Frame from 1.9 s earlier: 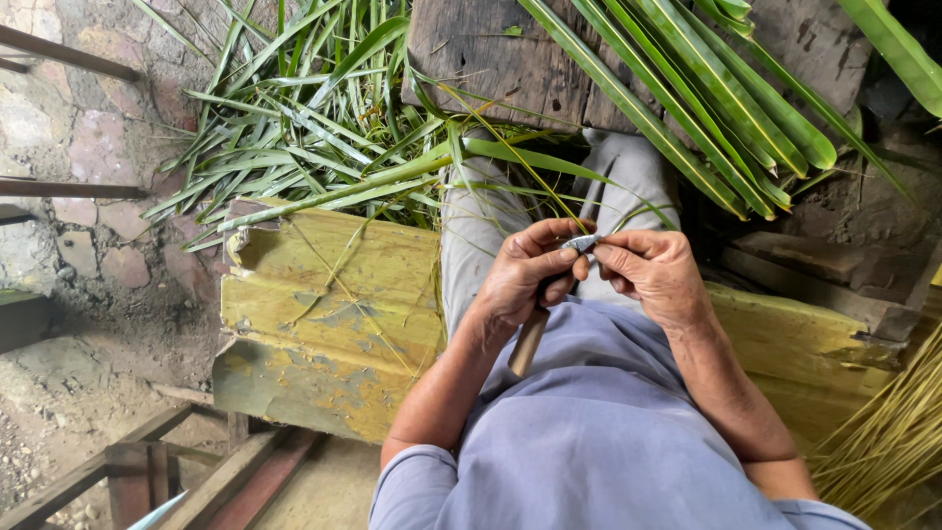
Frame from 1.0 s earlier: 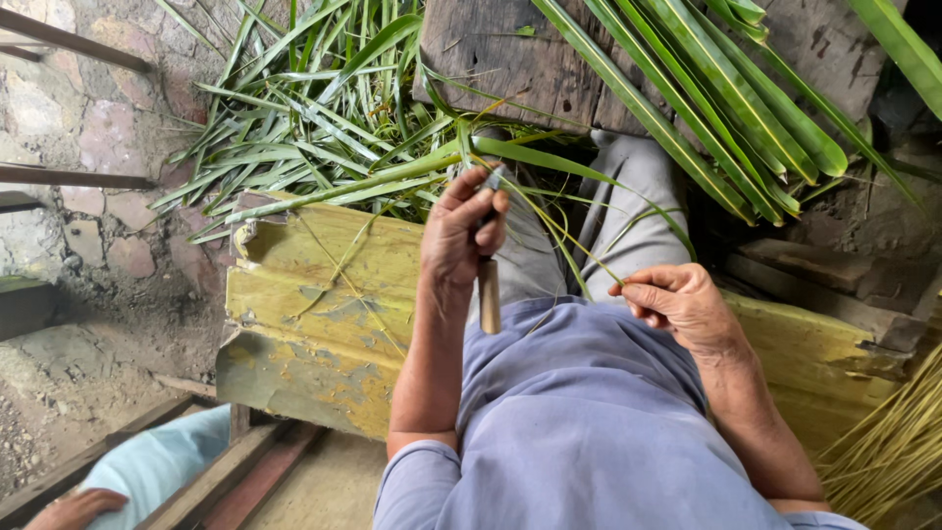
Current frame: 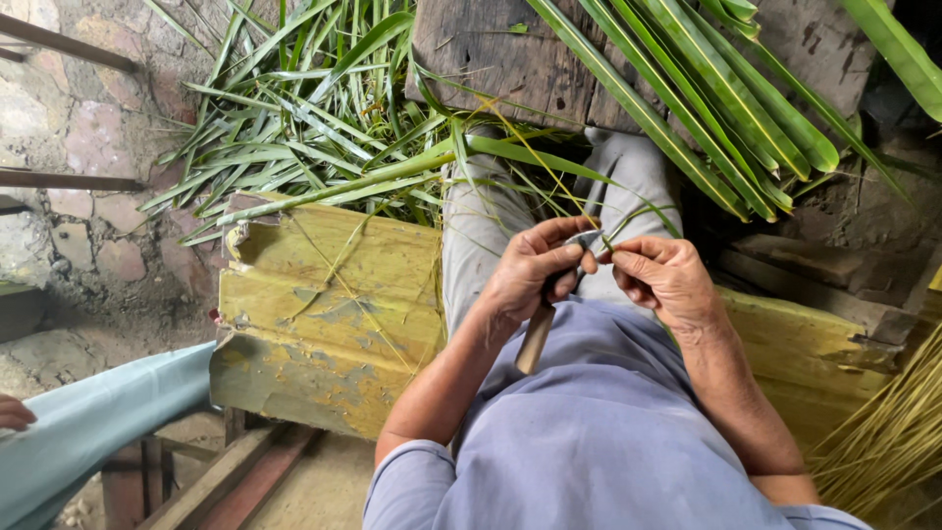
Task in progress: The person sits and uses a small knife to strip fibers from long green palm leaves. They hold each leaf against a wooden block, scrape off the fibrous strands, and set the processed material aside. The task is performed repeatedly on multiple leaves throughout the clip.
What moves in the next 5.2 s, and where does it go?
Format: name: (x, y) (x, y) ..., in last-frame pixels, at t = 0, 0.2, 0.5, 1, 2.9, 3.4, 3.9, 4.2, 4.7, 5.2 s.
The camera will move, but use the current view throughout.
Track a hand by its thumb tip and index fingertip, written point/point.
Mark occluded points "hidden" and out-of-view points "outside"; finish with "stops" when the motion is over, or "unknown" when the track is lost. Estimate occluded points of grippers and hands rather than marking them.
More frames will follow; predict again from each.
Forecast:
small knife with wooden handle: (546, 306) (549, 308) (515, 274) (472, 243) (470, 247) (532, 262) (490, 249) (513, 266) (540, 294) (541, 291)
thin yellow-green palm midrib: (537, 165) (535, 169) (529, 185) (549, 169) hidden (628, 213) (568, 209) (516, 163) (504, 149) (502, 148)
left hand: (580, 249)/(590, 222) (584, 251)/(593, 227) (532, 213)/(535, 188) (463, 179)/(459, 152) (462, 187)/(459, 161) (541, 201)/(544, 177) (489, 187)/(491, 173) (520, 204)/(524, 179) (572, 239)/(578, 216) (568, 232)/(573, 211)
right hand: (615, 254)/(611, 254) (611, 261)/(610, 260) (622, 281)/(621, 279) (634, 273)/(630, 275) unknown

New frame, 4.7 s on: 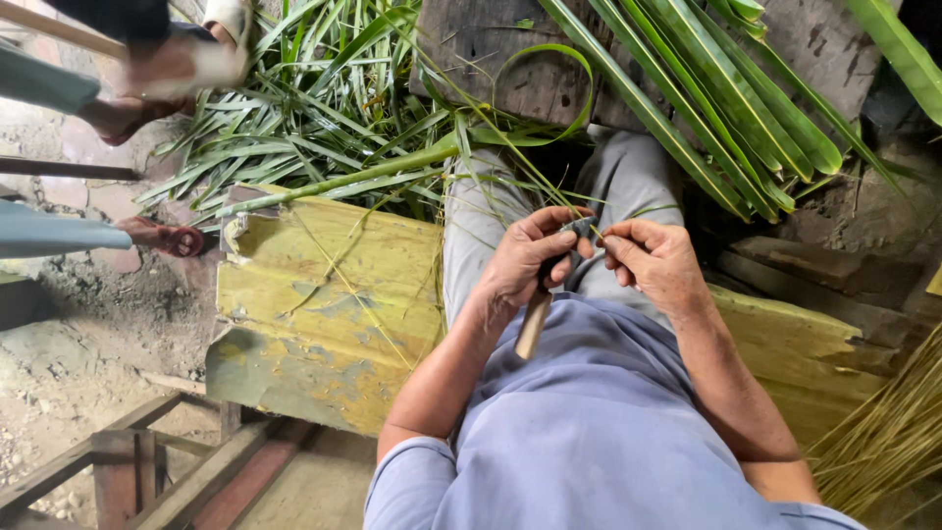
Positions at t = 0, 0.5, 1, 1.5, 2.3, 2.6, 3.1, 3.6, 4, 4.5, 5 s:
small knife with wooden handle: (542, 291) (542, 288) (498, 255) (446, 228) (485, 253) (549, 298) (549, 298) (538, 288) (506, 263) (488, 250) (480, 241)
thin yellow-green palm midrib: (508, 144) (506, 143) (515, 175) (542, 212) (544, 119) (516, 132) (514, 128) (517, 135) (533, 193) (544, 212) (561, 221)
left hand: (574, 237)/(582, 213) (570, 229)/(576, 208) (510, 191)/(509, 171) (443, 168)/(438, 153) (489, 191)/(485, 168) (584, 249)/(594, 220) (583, 248)/(592, 223) (565, 231)/(572, 208) (521, 203)/(525, 179) (500, 191)/(499, 167) (485, 179)/(484, 156)
right hand: (609, 239)/(604, 236) (612, 243)/(606, 239) (632, 269)/(626, 263) (676, 294)/(670, 283) (659, 262)/(653, 258) (616, 249)/(611, 247) (612, 250)/(606, 248) (612, 257)/(608, 255) (628, 283)/(624, 279) (663, 304)/(655, 307) (692, 321)/(682, 320)

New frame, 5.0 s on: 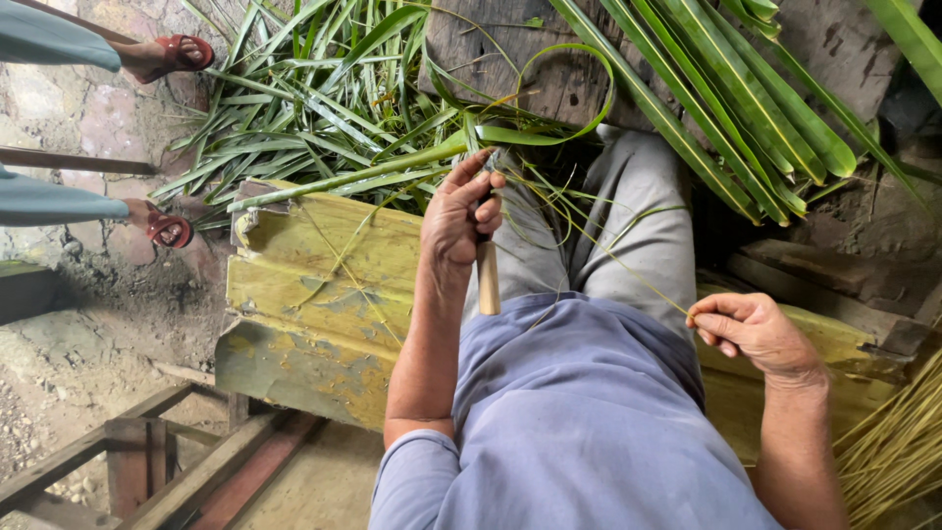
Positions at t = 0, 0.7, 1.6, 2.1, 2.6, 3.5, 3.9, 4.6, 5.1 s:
small knife with wooden handle: (484, 238) (416, 216) (558, 292) (512, 254) (455, 229) (568, 289) (529, 262) (481, 240) (565, 284)
thin yellow-green palm midrib: (567, 219) (602, 167) (523, 145) (546, 186) (582, 220) (525, 145) (547, 182) (585, 144) (536, 141)
left hand: (490, 176)/(490, 153) (387, 149)/(380, 126) (589, 239)/(596, 217) (524, 194)/(526, 167) (438, 160)/(439, 132) (597, 233)/(602, 205) (542, 201)/(546, 176) (478, 176)/(475, 152) (593, 229)/(595, 205)
right hand: (697, 322)/(688, 321) (743, 313)/(734, 314) (620, 248)/(621, 244) (666, 284)/(659, 282) (744, 315)/(733, 311) (627, 239)/(629, 231) (667, 276)/(663, 270) (708, 278)/(700, 275) (638, 250)/(634, 246)

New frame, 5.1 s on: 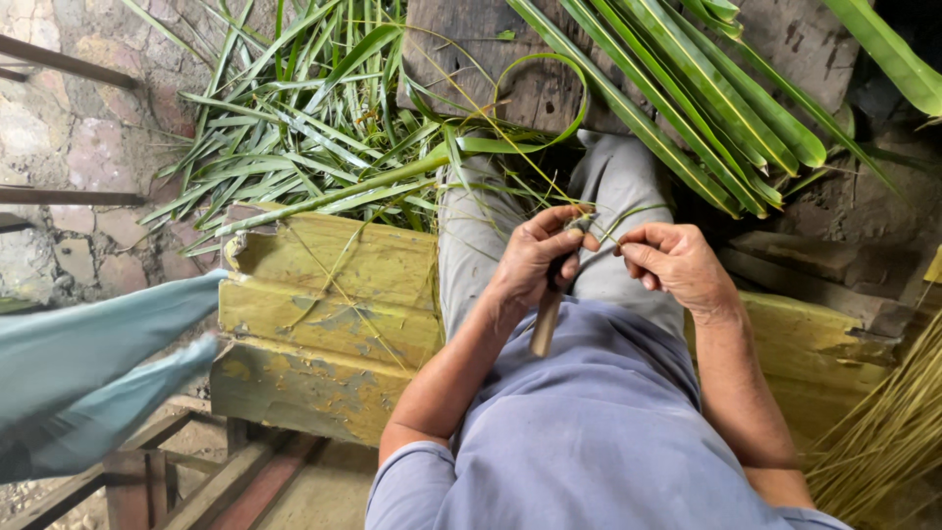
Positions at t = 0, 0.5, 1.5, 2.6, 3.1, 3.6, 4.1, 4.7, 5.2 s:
small knife with wooden handle: (553, 287) (420, 264) (289, 303) (481, 249) (481, 250) (480, 249) (480, 249) (526, 251) (529, 247)
thin yellow-green palm midrib: (515, 149) (554, 241) (873, 159) hidden hidden hidden hidden hidden hidden
long green palm leaf: (886, 49) (886, 49) (886, 49) (886, 49) (886, 49) (918, 18) (855, 11) (582, 82) (446, 89)
left hand: (577, 231)/(577, 208) (393, 199)/(378, 184) (231, 263)/(239, 262) (478, 200)/(484, 184) (478, 200)/(483, 188) (477, 200)/(484, 187) (481, 197)/(485, 186) (537, 195)/(542, 158) (542, 190)/(542, 169)
right hand: (623, 249)/(619, 246) (692, 287)/(683, 287) (859, 215)/(867, 208) (698, 116)/(705, 115) (679, 129)/(685, 125) (872, 71)/(921, 9) (839, 109)/(851, 91) (661, 236)/(656, 229) (648, 268)/(639, 245)

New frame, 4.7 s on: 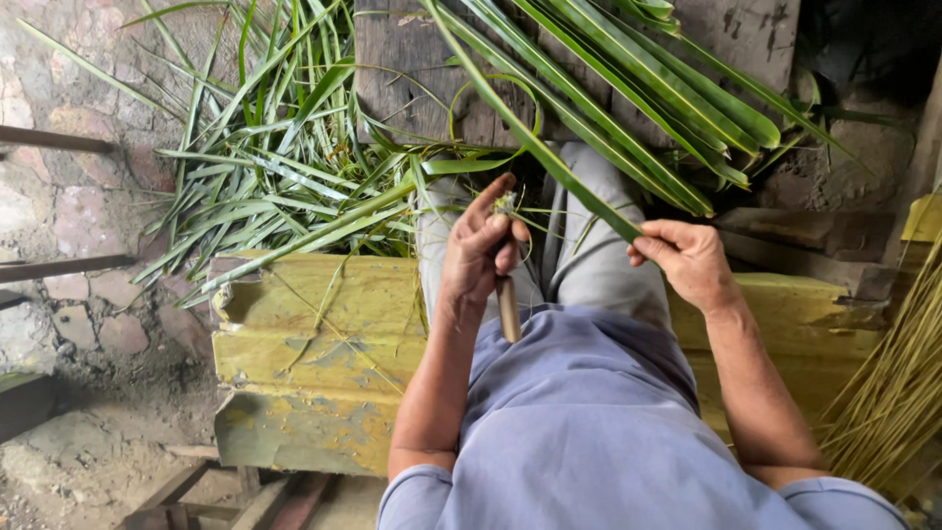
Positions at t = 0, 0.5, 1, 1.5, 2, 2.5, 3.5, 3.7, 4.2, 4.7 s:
small knife with wooden handle: (503, 274) (508, 268) (529, 301) (526, 303) (520, 304) (522, 305) (467, 274) (478, 272) (500, 282) (524, 292)
long green palm leaf: (515, 125) (394, 145) (414, 112) (398, 123) (397, 126) (397, 126) (349, 174) (350, 181) (492, 218) (586, 254)
left hand: (505, 218)/(506, 179) (512, 211)/(510, 189) (537, 236)/(530, 203) (538, 238)/(535, 208) (537, 241)/(536, 210) (538, 242)/(537, 210) (471, 217)/(459, 201) (478, 215)/(461, 215) (499, 224)/(485, 212) (524, 234)/(510, 221)
right hand: (635, 240)/(629, 234) (628, 273)/(616, 251) (567, 223)/(559, 227) (562, 225)/(553, 229) (565, 229)/(554, 232) (564, 228)/(552, 234) (622, 263)/(606, 263) (637, 263)/(623, 245) (621, 264)/(601, 257) (579, 257)/(568, 243)

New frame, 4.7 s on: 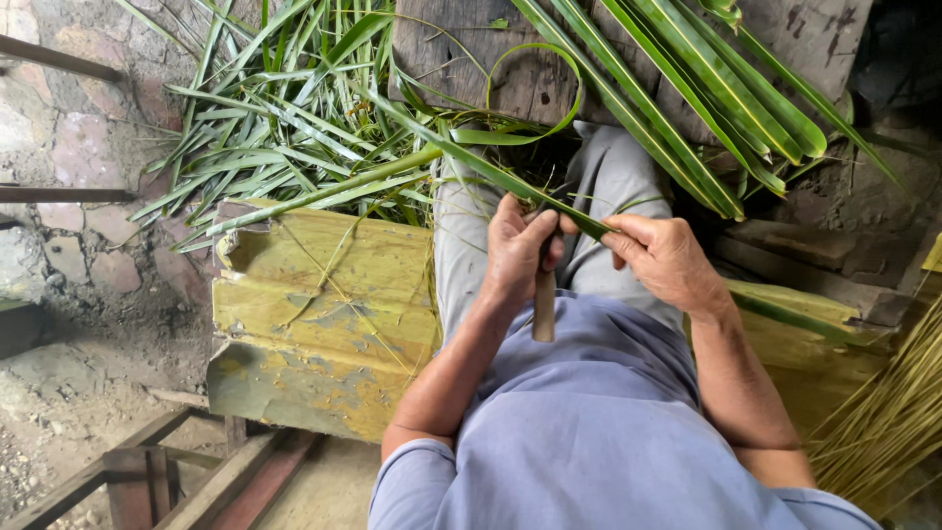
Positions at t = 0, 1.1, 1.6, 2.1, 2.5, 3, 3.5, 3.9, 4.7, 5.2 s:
small knife with wooden handle: (546, 272) (360, 225) (355, 227) (349, 234) (383, 237) (460, 250) (524, 266) (525, 264) (514, 261) (447, 237)
long green palm leaf: (618, 240) (730, 216) (693, 206) (662, 198) (641, 196) (629, 172) (603, 206) (602, 208) (609, 228) (622, 243)
left hand: (555, 213)/(541, 198) (333, 197)/(336, 193) (327, 205)/(328, 201) (326, 216)/(326, 214) (352, 210)/(347, 207) (448, 206)/(430, 191) (531, 218)/(514, 190) (533, 217)/(518, 190) (526, 212)/(513, 189) (441, 190)/(425, 175)
right hand: (606, 244)/(597, 228) outside/(929, 238) unknown

